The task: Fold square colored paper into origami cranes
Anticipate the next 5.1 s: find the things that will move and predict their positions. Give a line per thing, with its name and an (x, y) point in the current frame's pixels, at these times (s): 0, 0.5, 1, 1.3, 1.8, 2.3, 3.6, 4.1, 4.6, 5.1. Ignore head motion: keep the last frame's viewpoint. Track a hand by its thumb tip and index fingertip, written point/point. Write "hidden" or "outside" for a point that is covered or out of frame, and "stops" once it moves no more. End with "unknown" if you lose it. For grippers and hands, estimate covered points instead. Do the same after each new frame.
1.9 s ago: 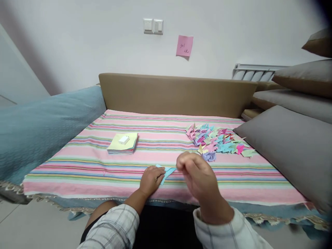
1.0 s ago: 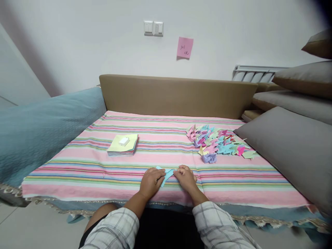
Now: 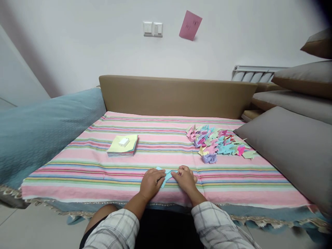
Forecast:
left hand: (165, 178)/(167, 176) (164, 178)/(167, 176) (165, 178)/(167, 176) (165, 178)/(167, 176) (165, 178)/(167, 176) (164, 177)/(167, 176) (164, 178)/(169, 175) (164, 177)/(169, 175) (164, 177)/(169, 175) (157, 176)/(158, 174)
right hand: (173, 172)/(176, 177) (175, 171)/(175, 175) (174, 172)/(175, 176) (174, 171)/(176, 176) (177, 172)/(175, 172) (176, 172)/(172, 173) (171, 178)/(169, 170) (172, 180)/(172, 171) (172, 176)/(165, 171) (167, 177)/(163, 175)

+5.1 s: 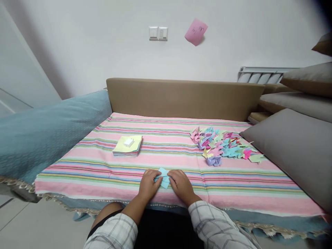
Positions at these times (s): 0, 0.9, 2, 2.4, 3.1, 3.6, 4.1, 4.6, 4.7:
left hand: (161, 176)/(162, 175) (159, 176)/(160, 174) (158, 176)/(160, 178) (159, 177)/(161, 177) (155, 177)/(156, 179) (154, 177)/(157, 176) (152, 179)/(158, 178) (151, 181)/(155, 180) (154, 181)/(157, 177)
right hand: (171, 178)/(166, 175) (168, 182)/(165, 179) (166, 184)/(164, 179) (165, 184)/(163, 175) stops

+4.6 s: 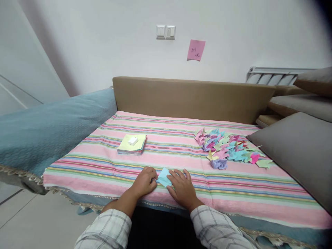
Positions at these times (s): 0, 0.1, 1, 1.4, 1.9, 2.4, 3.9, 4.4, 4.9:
left hand: (154, 180)/(159, 180) (157, 180)/(160, 177) (162, 179)/(162, 181) (162, 180)/(160, 181) (159, 179)/(161, 175) (160, 179)/(164, 177) (164, 195)/(166, 182) (164, 195)/(168, 183) (168, 197)/(170, 181)
right hand: (167, 186)/(167, 177) (167, 187)/(166, 177) (171, 178)/(168, 177) (170, 179)/(168, 177) (171, 179)/(168, 177) (170, 179)/(167, 176) (170, 179)/(167, 176) (170, 179)/(166, 175) (176, 176)/(173, 174)

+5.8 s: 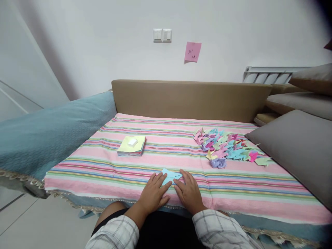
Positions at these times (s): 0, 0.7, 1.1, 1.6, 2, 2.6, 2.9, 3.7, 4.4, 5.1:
left hand: (168, 197)/(172, 183) (168, 196)/(172, 183) (169, 198)/(172, 182) (169, 199)/(173, 183) (169, 198)/(173, 183) (169, 199)/(174, 182) (174, 200)/(175, 178) (176, 201)/(178, 178) unknown
right hand: (176, 185)/(174, 180) (182, 182)/(182, 177) (184, 182)/(186, 177) (181, 169)/(183, 176) (180, 170)/(182, 176) (180, 170)/(182, 175) (181, 170)/(182, 174) (180, 170)/(182, 174) (184, 170)/(185, 171) (176, 184)/(174, 172)

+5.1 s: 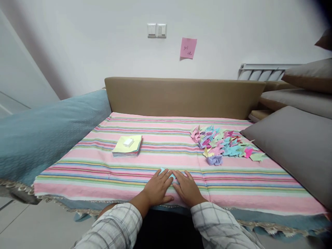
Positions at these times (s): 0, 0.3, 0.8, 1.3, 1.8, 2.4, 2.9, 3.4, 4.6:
light blue origami paper: (172, 176) (171, 176) (173, 176) (169, 176) (166, 176) (164, 178) (162, 179) (164, 179) (162, 177)
left hand: (173, 201)/(173, 179) (172, 201)/(173, 181) (172, 201)/(171, 183) (172, 201)/(172, 182) (169, 201)/(170, 180) (160, 201)/(162, 183) (154, 200)/(156, 183) (157, 185)/(163, 178) (157, 169)/(158, 169)
right hand: (173, 184)/(171, 172) (174, 192)/(171, 180) (180, 184)/(180, 175) (173, 179)/(168, 168) (172, 178)/(167, 168) (172, 179)/(167, 171) (172, 180)/(166, 172) (172, 180)/(166, 176) (170, 184)/(165, 179)

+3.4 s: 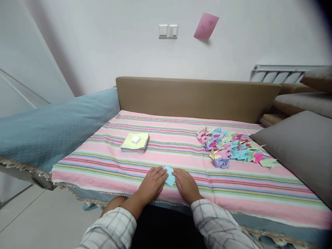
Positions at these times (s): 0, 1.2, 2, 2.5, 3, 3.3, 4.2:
left hand: (162, 182)/(168, 176) (162, 166)/(163, 167) (155, 174)/(159, 173) (159, 175)/(161, 173) (163, 173)/(165, 170) (166, 171)/(167, 168) (168, 174)/(169, 165)

